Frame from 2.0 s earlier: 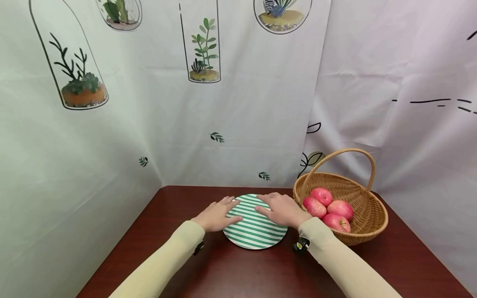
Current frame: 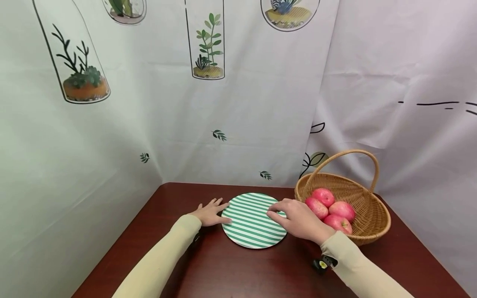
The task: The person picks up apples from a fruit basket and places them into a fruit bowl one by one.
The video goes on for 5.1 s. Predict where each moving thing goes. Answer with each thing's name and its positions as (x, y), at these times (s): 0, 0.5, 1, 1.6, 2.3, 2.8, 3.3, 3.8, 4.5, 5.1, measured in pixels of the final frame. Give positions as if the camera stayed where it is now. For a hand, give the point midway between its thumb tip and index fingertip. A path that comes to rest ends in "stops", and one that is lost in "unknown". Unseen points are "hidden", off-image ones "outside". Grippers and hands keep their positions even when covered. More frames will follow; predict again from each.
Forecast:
right hand: (264, 216) (266, 216) (279, 210) (302, 204) (311, 198) (314, 197) (317, 195) (316, 188) (316, 188) (309, 195)

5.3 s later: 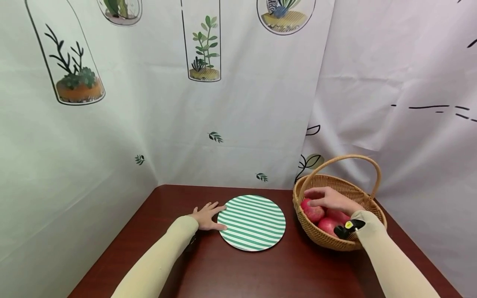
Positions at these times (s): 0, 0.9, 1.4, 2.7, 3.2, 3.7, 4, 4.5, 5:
red apple: (312, 210) (310, 209) (310, 209) (310, 205) (311, 204) (312, 204) (313, 203) (316, 197) (317, 196)
right hand: (305, 201) (302, 209) (302, 210) (301, 205) (302, 205) (303, 203) (304, 203) (308, 197) (309, 195)

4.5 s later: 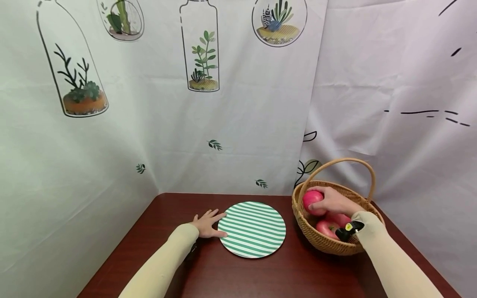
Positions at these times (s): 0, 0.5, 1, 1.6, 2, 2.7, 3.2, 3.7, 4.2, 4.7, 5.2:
red apple: (314, 201) (315, 200) (319, 200) (322, 201) (325, 203) (327, 205) (328, 205) (324, 204) (322, 201) (316, 202) (307, 200)
right hand: (306, 201) (307, 200) (311, 199) (316, 199) (317, 202) (319, 205) (319, 205) (316, 204) (313, 201) (307, 200) (298, 200)

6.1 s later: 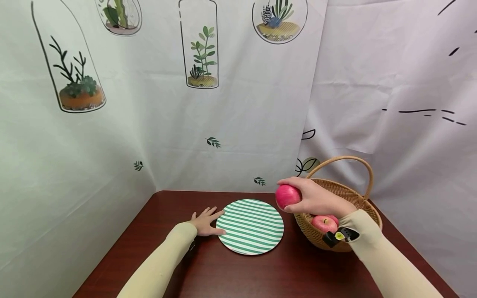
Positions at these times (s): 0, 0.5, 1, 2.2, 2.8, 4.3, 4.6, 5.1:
red apple: (288, 197) (279, 198) (268, 200) (258, 201) (254, 202) (245, 204) stops
right hand: (278, 198) (269, 200) (259, 202) (249, 203) (245, 205) (236, 207) stops

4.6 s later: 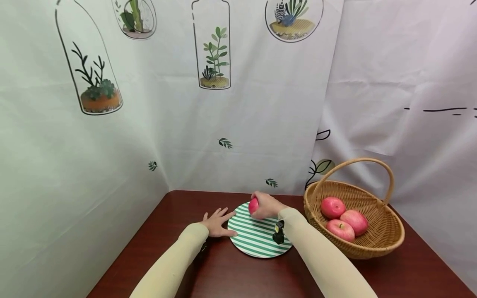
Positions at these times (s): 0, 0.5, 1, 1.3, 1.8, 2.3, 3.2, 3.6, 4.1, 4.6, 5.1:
right hand: (248, 209) (246, 208) (243, 208) (241, 209) (243, 206) (243, 206) (252, 207) (255, 208) (259, 210) (265, 214) (276, 217)

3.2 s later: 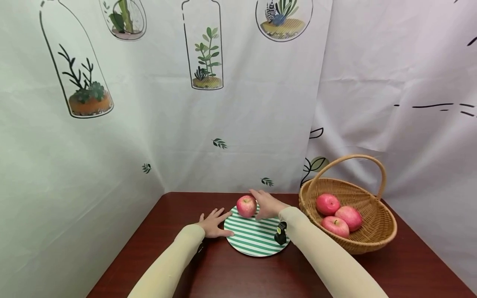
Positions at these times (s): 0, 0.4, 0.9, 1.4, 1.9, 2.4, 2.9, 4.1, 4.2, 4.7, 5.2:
right hand: (248, 207) (251, 207) (255, 210) (260, 214) (272, 216) (286, 214) (299, 214) (323, 208) (324, 207) (326, 199) (325, 191)

